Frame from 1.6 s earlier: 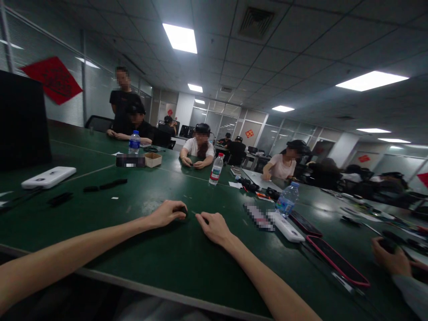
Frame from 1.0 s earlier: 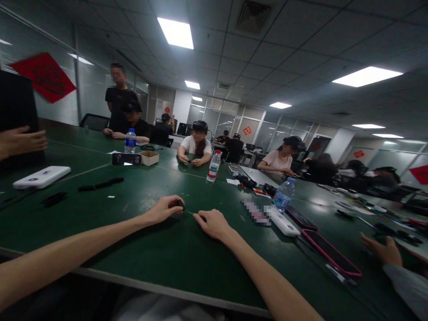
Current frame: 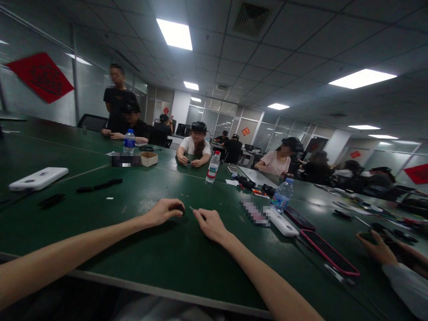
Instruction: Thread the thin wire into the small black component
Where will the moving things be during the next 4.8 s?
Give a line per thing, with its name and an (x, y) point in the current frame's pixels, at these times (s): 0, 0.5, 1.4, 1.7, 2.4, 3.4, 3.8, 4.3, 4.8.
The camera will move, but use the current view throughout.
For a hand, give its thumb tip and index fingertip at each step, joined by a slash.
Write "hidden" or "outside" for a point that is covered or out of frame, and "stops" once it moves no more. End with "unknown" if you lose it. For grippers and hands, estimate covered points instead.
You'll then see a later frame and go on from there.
thin metal wire tool with black handle: (194, 210) (194, 212) (192, 214) (194, 196) (194, 214) stops
right hand: (195, 206)/(197, 219) (195, 214)/(199, 223) (192, 213)/(197, 223) (195, 199)/(197, 210) (195, 214)/(199, 222) stops

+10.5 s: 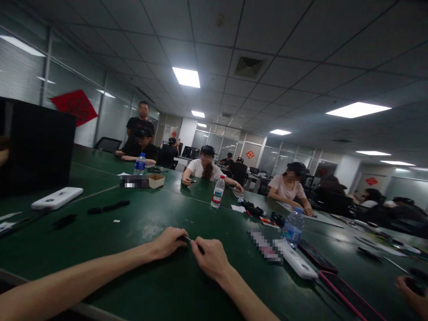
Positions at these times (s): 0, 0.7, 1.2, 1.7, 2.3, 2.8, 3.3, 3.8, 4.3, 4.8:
small black component: (183, 239) (184, 238) (184, 239) (183, 238) (185, 240) (183, 240) (173, 224) (183, 239) (183, 242) (183, 244)
thin metal wire tool with black handle: (193, 242) (198, 245) (199, 245) (198, 244) (199, 247) (193, 245) (201, 242) (200, 243) stops
left hand: (186, 243)/(189, 241) (188, 243)/(191, 238) (188, 243)/(190, 240) (188, 243)/(189, 242) (188, 245)/(191, 240) (186, 245)/(189, 242) (180, 225)/(180, 223) (186, 243)/(188, 240) (186, 247)/(188, 243) (185, 249)/(187, 245)
right hand: (194, 242)/(196, 251) (200, 245)/(204, 253) (200, 244)/(204, 253) (201, 245)/(205, 253) (200, 246)/(205, 255) (195, 245)/(198, 254) (203, 241)/(205, 251) (200, 244)/(205, 253) stops

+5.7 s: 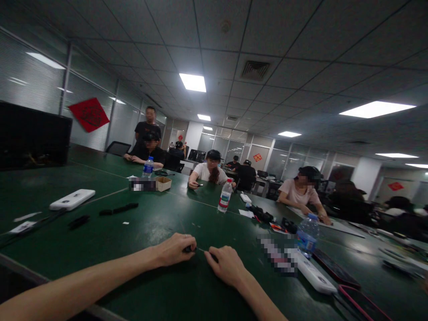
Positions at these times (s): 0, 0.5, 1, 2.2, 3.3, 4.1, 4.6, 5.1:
small black component: (189, 249) (191, 249) (191, 246) (190, 246) (189, 246) (190, 244) (191, 245) (188, 239)
thin metal wire tool with black handle: (205, 251) (205, 253) (206, 252) (202, 251) (196, 255) (205, 251) (204, 251) (206, 248)
left hand: (192, 254)/(195, 251) (192, 254)/(196, 248) (193, 254)/(197, 249) (192, 251)/(195, 247) (192, 252)/(195, 248) (192, 250)/(196, 245) (192, 250)/(195, 246) (192, 244)/(195, 241)
right hand: (207, 252)/(211, 262) (206, 254)/(212, 264) (207, 255)/(212, 263) (203, 253)/(207, 262) (197, 258)/(201, 265) (206, 253)/(211, 262) (203, 253)/(207, 263) (208, 251)/(212, 258)

